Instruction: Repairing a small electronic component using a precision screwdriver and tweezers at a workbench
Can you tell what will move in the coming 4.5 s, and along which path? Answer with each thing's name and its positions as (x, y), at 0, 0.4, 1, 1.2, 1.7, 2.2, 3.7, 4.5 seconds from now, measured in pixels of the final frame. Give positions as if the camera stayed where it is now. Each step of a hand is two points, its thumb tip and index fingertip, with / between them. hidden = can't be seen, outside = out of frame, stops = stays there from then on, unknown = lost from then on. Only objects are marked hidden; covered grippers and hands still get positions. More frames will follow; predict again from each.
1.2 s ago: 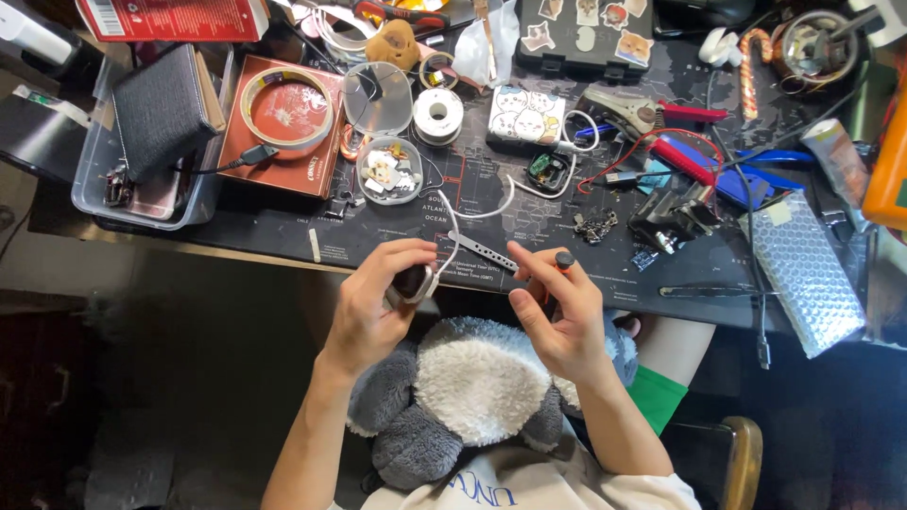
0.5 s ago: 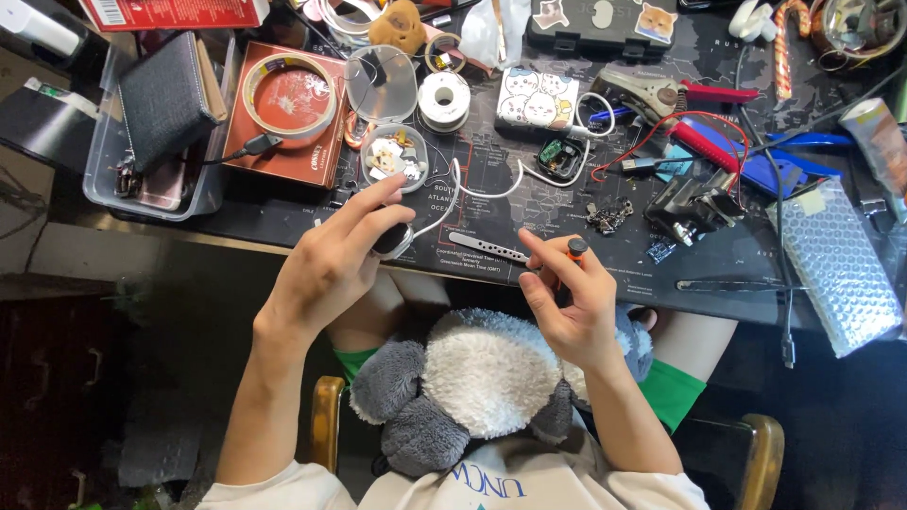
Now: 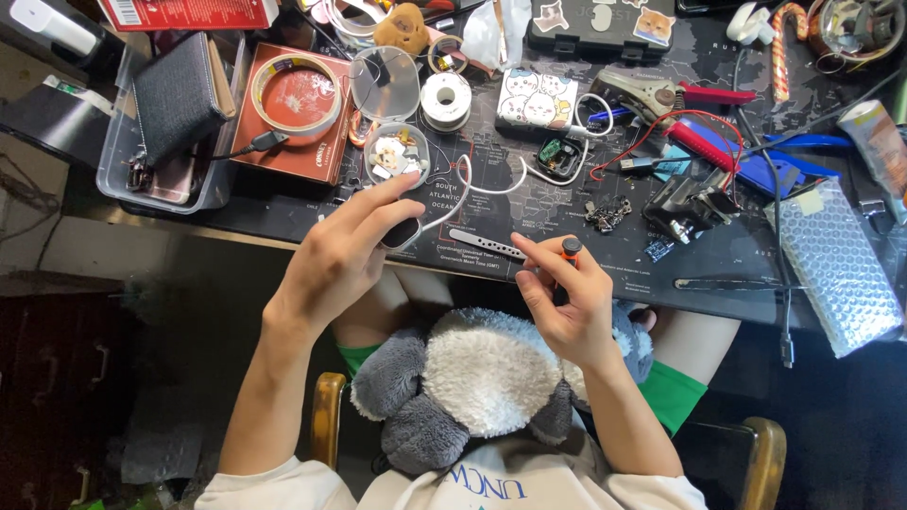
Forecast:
small silver smartwatch body: (401, 234) (393, 222) (368, 208) (367, 216) (395, 236) (412, 234) (369, 244) (391, 223)
orange and black precision screwdriver: (567, 261) (572, 259) (579, 255) (581, 257) (581, 265) (579, 263) (479, 220) (664, 292)
white cable: (495, 191) (505, 188) (489, 192) (488, 199) (486, 221) (490, 218) (529, 186) (522, 194)
left hand: (386, 217)/(421, 208) (380, 188)/(409, 195) (399, 223)/(398, 185) (403, 238)/(394, 202) (408, 252)/(416, 227) (417, 246)/(431, 231) (412, 258)/(389, 229) (429, 241)/(401, 205)
right hand: (525, 267)/(519, 238) (528, 268)/(523, 238) (535, 265)/(531, 234) (535, 266)/(531, 235) (536, 269)/(531, 239) (535, 269)/(529, 239) (453, 232)/(454, 216) (612, 300)/(607, 280)

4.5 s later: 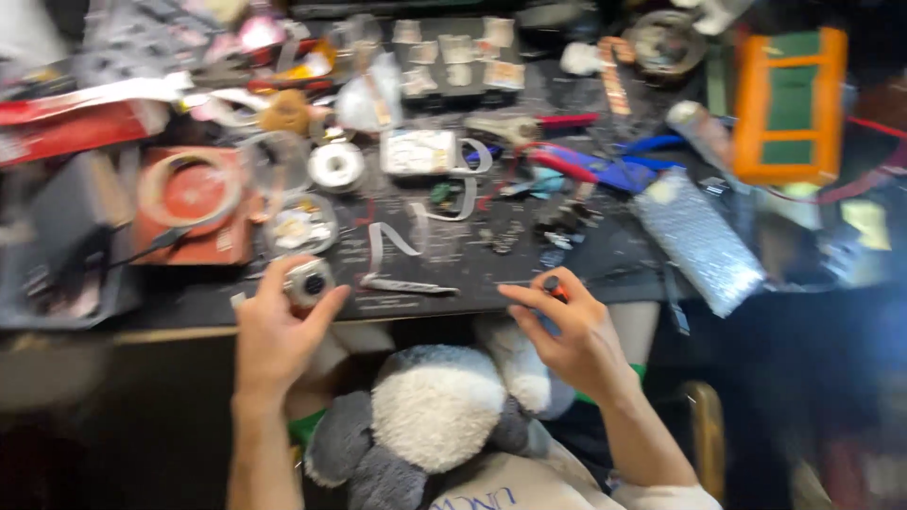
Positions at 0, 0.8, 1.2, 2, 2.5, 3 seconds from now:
orange and black precision screwdriver: (553, 290) (649, 230) (659, 208) (652, 211) (623, 190) (609, 182)
thin red and black wire: (527, 144) (527, 144) (527, 144) (529, 147) (520, 146) (542, 118)
left hand: (344, 291)/(312, 264) (341, 301)/(320, 258) (490, 239)/(475, 221) (486, 213)/(484, 209) (482, 222)/(480, 219) (491, 159)/(488, 158)
right hand: (515, 307)/(504, 291) (606, 236)/(611, 204) (634, 203)/(664, 156) (638, 196)/(673, 150) (609, 192)/(630, 146) (614, 192)/(627, 155)

